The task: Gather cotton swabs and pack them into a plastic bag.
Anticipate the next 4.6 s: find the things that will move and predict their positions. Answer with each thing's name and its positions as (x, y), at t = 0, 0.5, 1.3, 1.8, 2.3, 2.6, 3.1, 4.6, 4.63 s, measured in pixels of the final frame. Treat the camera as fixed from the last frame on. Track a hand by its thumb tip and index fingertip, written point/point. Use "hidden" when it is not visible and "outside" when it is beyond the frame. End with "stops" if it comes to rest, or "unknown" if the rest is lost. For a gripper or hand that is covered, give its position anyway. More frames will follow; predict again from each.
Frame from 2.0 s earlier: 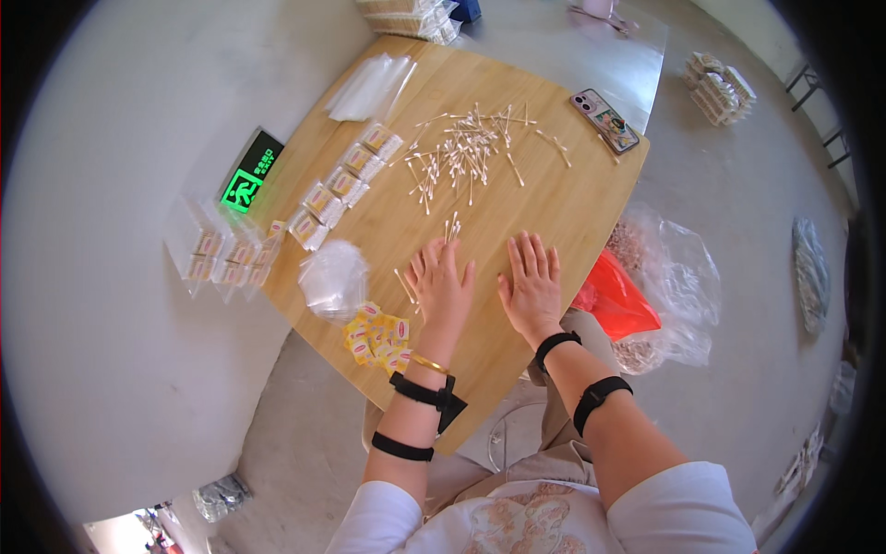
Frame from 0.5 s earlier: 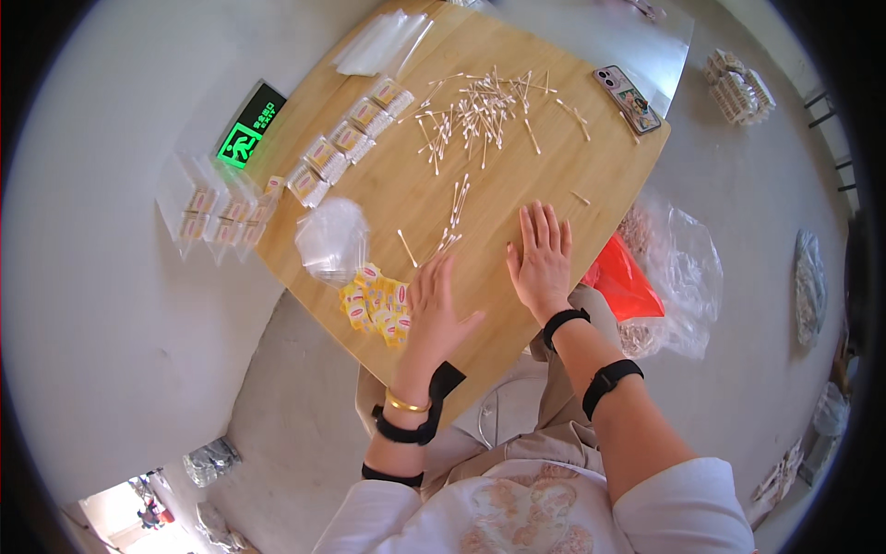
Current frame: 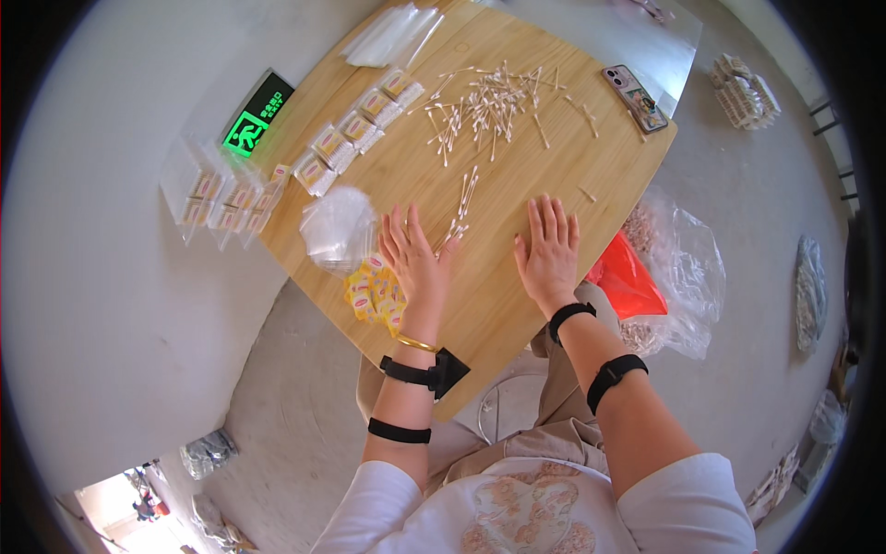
small bunch of cotton swabs: (461, 211) (461, 212) (467, 215) (447, 245) (453, 230) (451, 229) (459, 234) (456, 248) (456, 248)
left hand: (459, 245)/(411, 206) (478, 244)/(426, 214) (486, 238)/(462, 197) (458, 208)/(458, 178) (485, 253)/(445, 216) (488, 249)/(438, 216) (487, 243)/(442, 209) (434, 231)/(426, 223) (435, 227)/(427, 218)

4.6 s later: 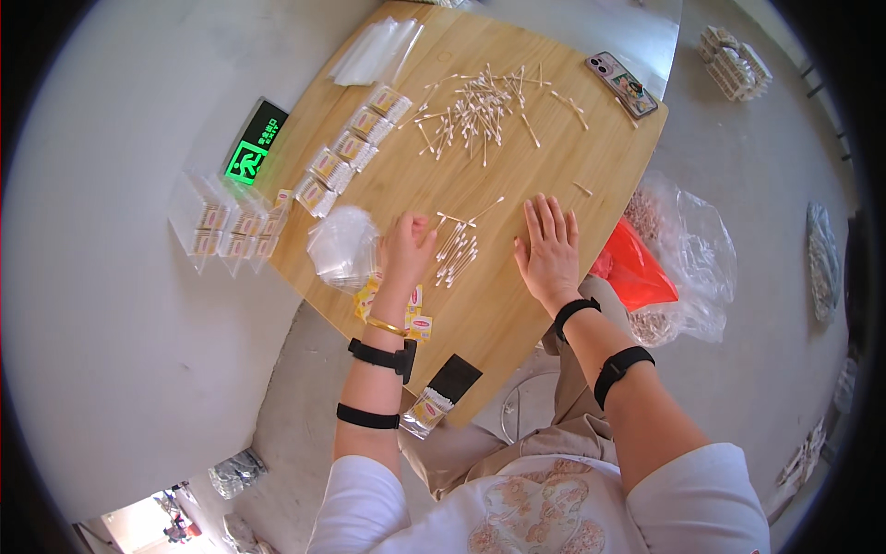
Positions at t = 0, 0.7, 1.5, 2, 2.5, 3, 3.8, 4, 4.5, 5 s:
left hand: (435, 236)/(426, 228) (426, 212)/(424, 212) (474, 273)/(424, 243) (471, 283)/(422, 261) (485, 277)/(445, 247) unknown

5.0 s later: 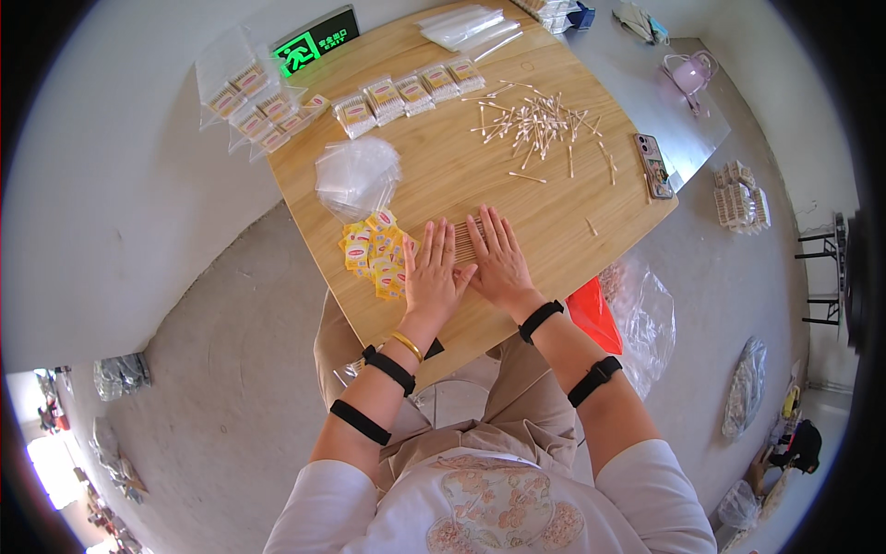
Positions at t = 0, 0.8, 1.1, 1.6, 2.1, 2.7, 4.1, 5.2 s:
left hand: (474, 266)/(449, 225) (468, 264)/(438, 224) (457, 269)/(430, 231) (454, 269)/(434, 233) (451, 268)/(433, 234) (448, 260)/(440, 228) (449, 273)/(441, 245) (453, 284)/(442, 256)

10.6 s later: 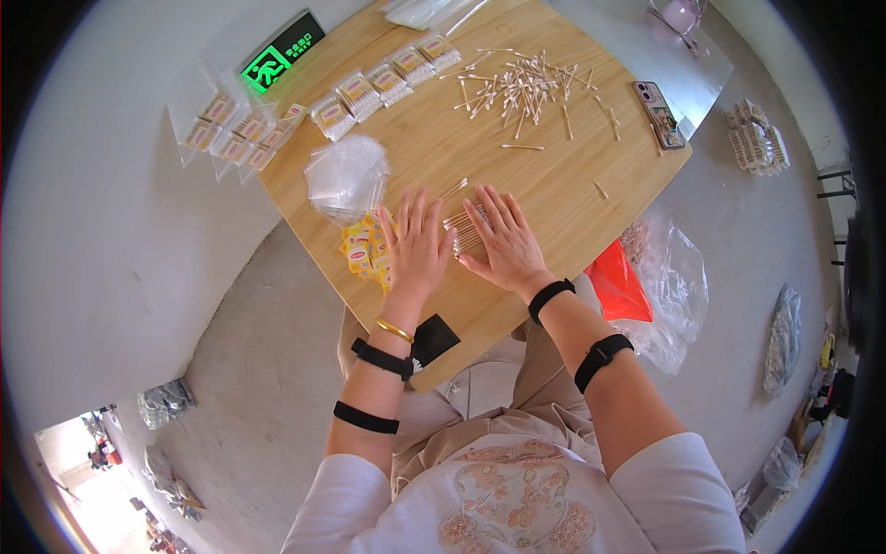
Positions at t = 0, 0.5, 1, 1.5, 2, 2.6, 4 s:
left hand: (453, 232)/(439, 204) (466, 274)/(432, 236) (470, 264)/(435, 227) (479, 271)/(452, 232) (459, 257)/(436, 233) (478, 263)/(475, 262) (456, 212)/(456, 210)
right hand: (460, 256)/(468, 200) (461, 253)/(469, 199) (470, 247)/(472, 197) (473, 221)/(476, 222) (468, 231)/(471, 226) (496, 271)/(501, 268) (595, 196)/(600, 190)

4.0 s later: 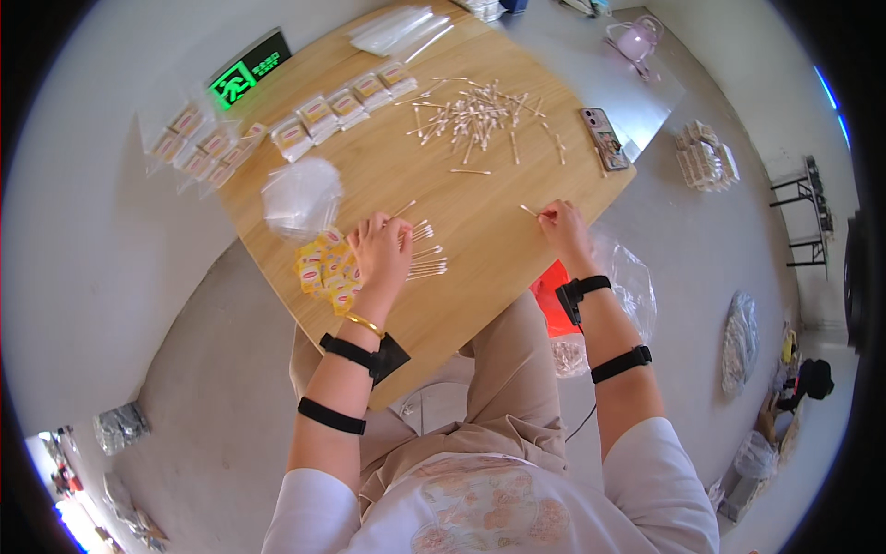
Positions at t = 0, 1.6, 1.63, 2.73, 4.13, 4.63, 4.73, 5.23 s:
left hand: (406, 235)/(406, 233) (446, 278)/(419, 232) (445, 276)/(418, 230) unknown
right hand: (540, 218)/(545, 212) (462, 298)/(459, 275) (463, 298)/(460, 276) (477, 301)/(475, 282) (428, 292)/(433, 233) unknown

